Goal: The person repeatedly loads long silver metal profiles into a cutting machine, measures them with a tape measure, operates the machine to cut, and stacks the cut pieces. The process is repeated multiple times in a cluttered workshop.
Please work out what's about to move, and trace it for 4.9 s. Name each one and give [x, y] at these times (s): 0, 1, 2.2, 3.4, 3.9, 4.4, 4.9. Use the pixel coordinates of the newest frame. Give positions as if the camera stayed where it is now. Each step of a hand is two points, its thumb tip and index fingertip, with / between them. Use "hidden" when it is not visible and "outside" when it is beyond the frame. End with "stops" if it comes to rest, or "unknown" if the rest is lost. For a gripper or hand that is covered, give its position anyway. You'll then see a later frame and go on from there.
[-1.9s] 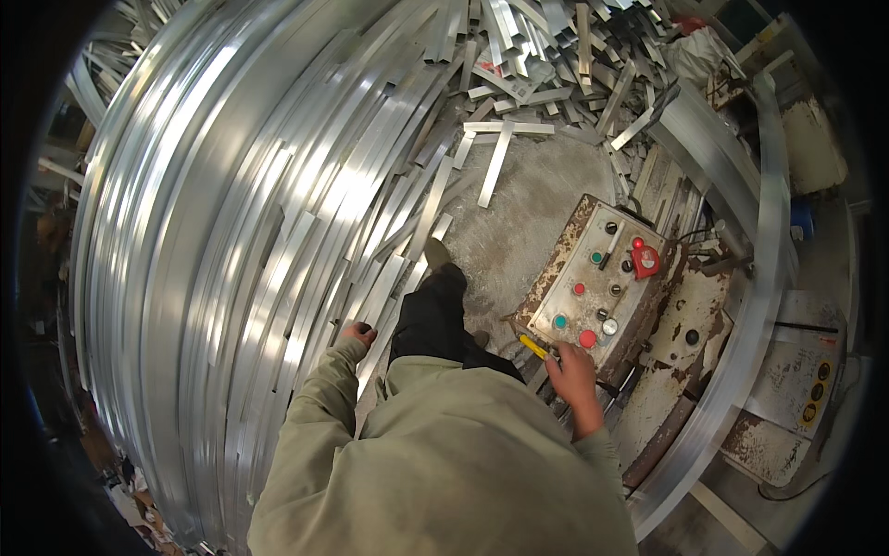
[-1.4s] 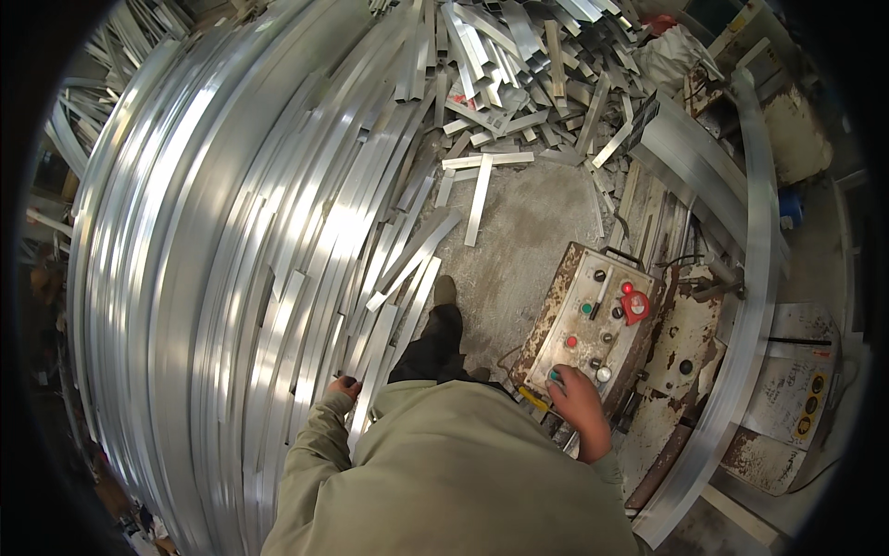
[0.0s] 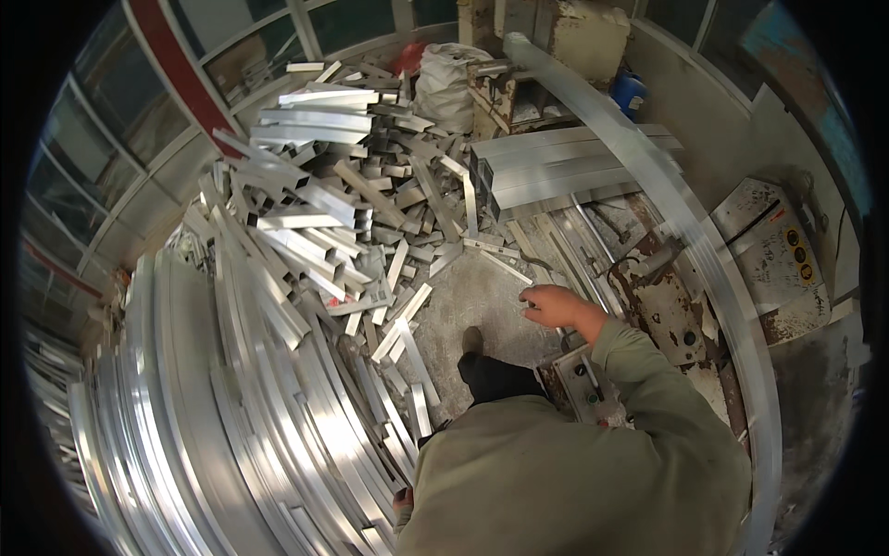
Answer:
bundle of long silver profiles: [715, 271] [644, 162] [622, 164] [617, 134] [656, 150] [656, 150] [646, 156]
clear plastic wrap: [520, 49] [520, 49] [486, 32] hidden hidden hidden hidden
left hand: [411, 476]/[411, 477] [406, 204]/[402, 204] [470, 39]/[466, 41] [419, 107]/[415, 105] [484, 112]/[487, 113] [507, 118]/[513, 116] [588, 91]/[587, 88]
right hand: [525, 315]/[525, 301] [613, 142]/[631, 123] [615, 150]/[638, 133] [611, 138]/[630, 124] [583, 132]/[604, 125] [533, 245]/[538, 255] [584, 215]/[582, 221]

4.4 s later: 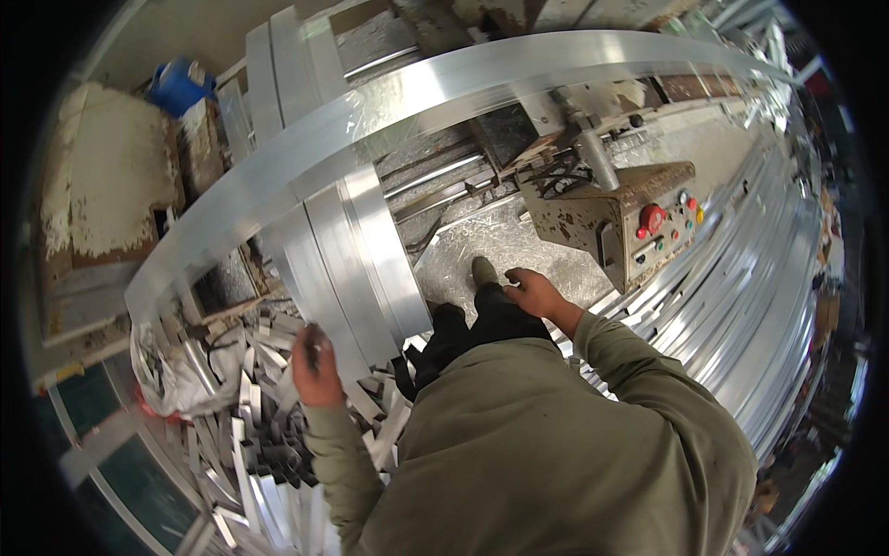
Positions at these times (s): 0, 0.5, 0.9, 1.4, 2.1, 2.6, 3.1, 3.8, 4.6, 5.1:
bundle of long silver profiles: [451, 81] [432, 89] [386, 97] [375, 82] [345, 121] [244, 221] [240, 204] [247, 175] [238, 173] [245, 166]
long-handled metal hammer: hidden hidden [403, 150] [410, 149] [474, 227] [315, 328] [180, 397] [209, 387] [153, 310] [155, 312]
left hand: [324, 343]/[309, 326] [239, 169]/[226, 167] [237, 163]/[234, 164] [237, 161]/[234, 166] [244, 163]/[235, 163] [256, 308]/[248, 296] [180, 390]/[176, 387] [210, 386]/[211, 379] [146, 318]/[152, 313] [149, 318]/[155, 312]
right hand: [506, 289]/[507, 277] [422, 185]/[423, 185] [395, 150]/[403, 139] [405, 136]/[412, 133] [471, 233]/[458, 214] [339, 321]/[295, 307] [208, 237]/[185, 226] [225, 225]/[185, 190] [207, 233]/[170, 202] [207, 234]/[169, 203]

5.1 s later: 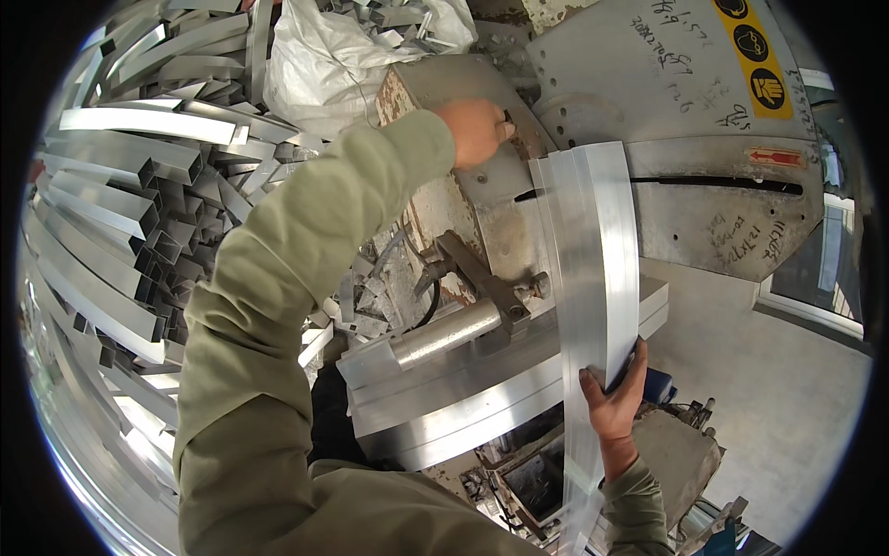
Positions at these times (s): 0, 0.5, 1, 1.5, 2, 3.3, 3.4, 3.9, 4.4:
bundle of long silver profiles: [594, 354] [596, 352] [597, 350] [596, 351] [599, 350] [588, 360] [583, 372] [585, 454] [583, 468]
long-handled metal hammer: [506, 132] [504, 71] [525, 75] [551, 87] [511, 119] [270, 364] [283, 390] [425, 481] [508, 458]
left hand: [509, 122]/[496, 116] [522, 91]/[505, 101] [534, 87]/[516, 101] [560, 96]/[539, 100] [514, 113]/[497, 126] [169, 280]/[178, 285] [183, 338]/[197, 348] [418, 481]/[419, 465] [580, 441]/[628, 429]
right hand: [587, 373]/[639, 338] [587, 373]/[639, 337] [587, 374]/[639, 339] [586, 372]/[638, 337] [588, 371]/[640, 337] [591, 365]/[646, 334] [597, 369]/[647, 348] [425, 512]/[436, 495] [489, 475]/[484, 476]

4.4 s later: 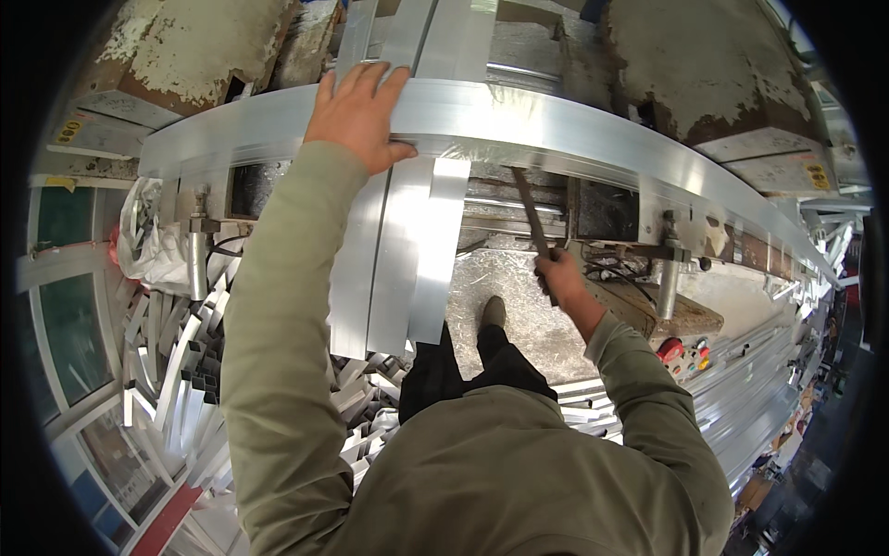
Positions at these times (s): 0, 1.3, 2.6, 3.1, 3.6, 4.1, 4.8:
bundle of long silver profiles: [569, 136] [573, 131] [575, 118] [607, 141] [639, 158] stops
short metal spacer tube: hidden hidden hidden hidden [826, 128] [820, 131] [710, 228]
left hand: [408, 140]/[402, 67] [445, 146]/[445, 73] [446, 146]/[442, 74] [428, 145]/[425, 72] [423, 149]/[427, 71] unknown
right hand: [536, 258]/[538, 264] [637, 151]/[618, 154] [638, 147]/[606, 138] [623, 158]/[588, 159] [595, 243]/[585, 228] [820, 130]/[830, 135] [707, 241]/[726, 233]

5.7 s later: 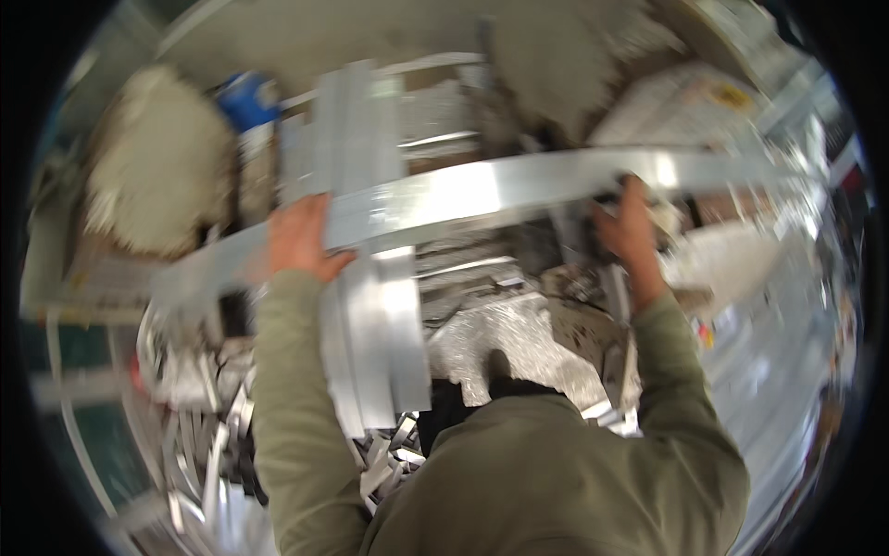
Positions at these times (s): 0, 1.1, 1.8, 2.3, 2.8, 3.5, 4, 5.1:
bundle of long silver profiles: [507, 188] [359, 218] [358, 220] [362, 213] [368, 209] [362, 208] [382, 212] [554, 172]
short metal spacer tube: hidden hidden [51, 273] [172, 319] [196, 295] [184, 298] [188, 300] hidden
left hand: [348, 251]/[328, 193] [95, 213]/[80, 213] [57, 265]/[54, 256] [155, 326]/[152, 318] [179, 297]/[179, 289] [164, 289]/[160, 282] [365, 234]/[344, 191] [339, 238]/[325, 180]
right hand: [599, 204]/[626, 178] [353, 193]/[369, 178] [350, 191]/[369, 179] [352, 188]/[375, 181] [355, 187]/[378, 178] [351, 188]/[377, 182] [364, 179]/[376, 173] [634, 384]/[641, 386]

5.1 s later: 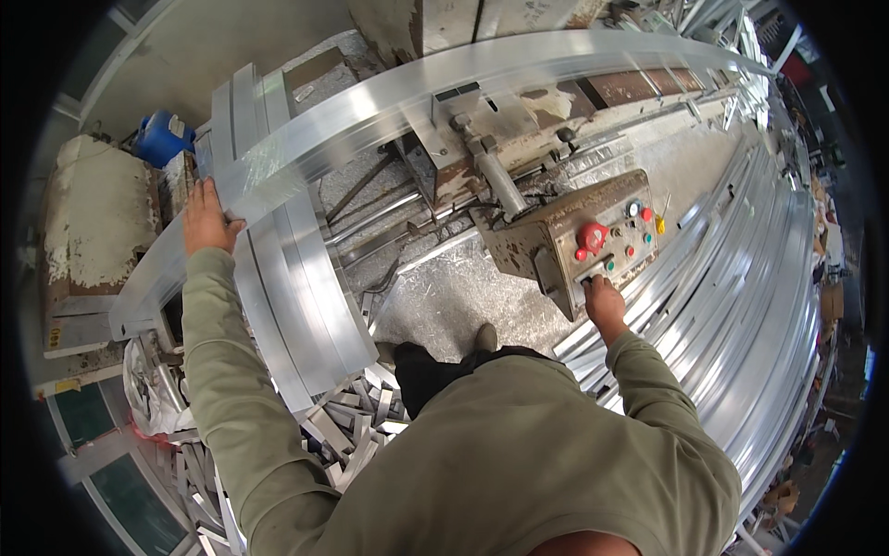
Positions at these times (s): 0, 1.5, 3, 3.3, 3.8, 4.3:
bundle of long silver profiles: [410, 95] [415, 79] [299, 143] [319, 134] [320, 136] [326, 136]
left hand: [234, 223]/[207, 177] [252, 207]/[209, 175] [255, 211]/[213, 178] stops
right hand: [585, 284]/[595, 285] [626, 252]/[636, 244] [621, 250]/[637, 235] stops

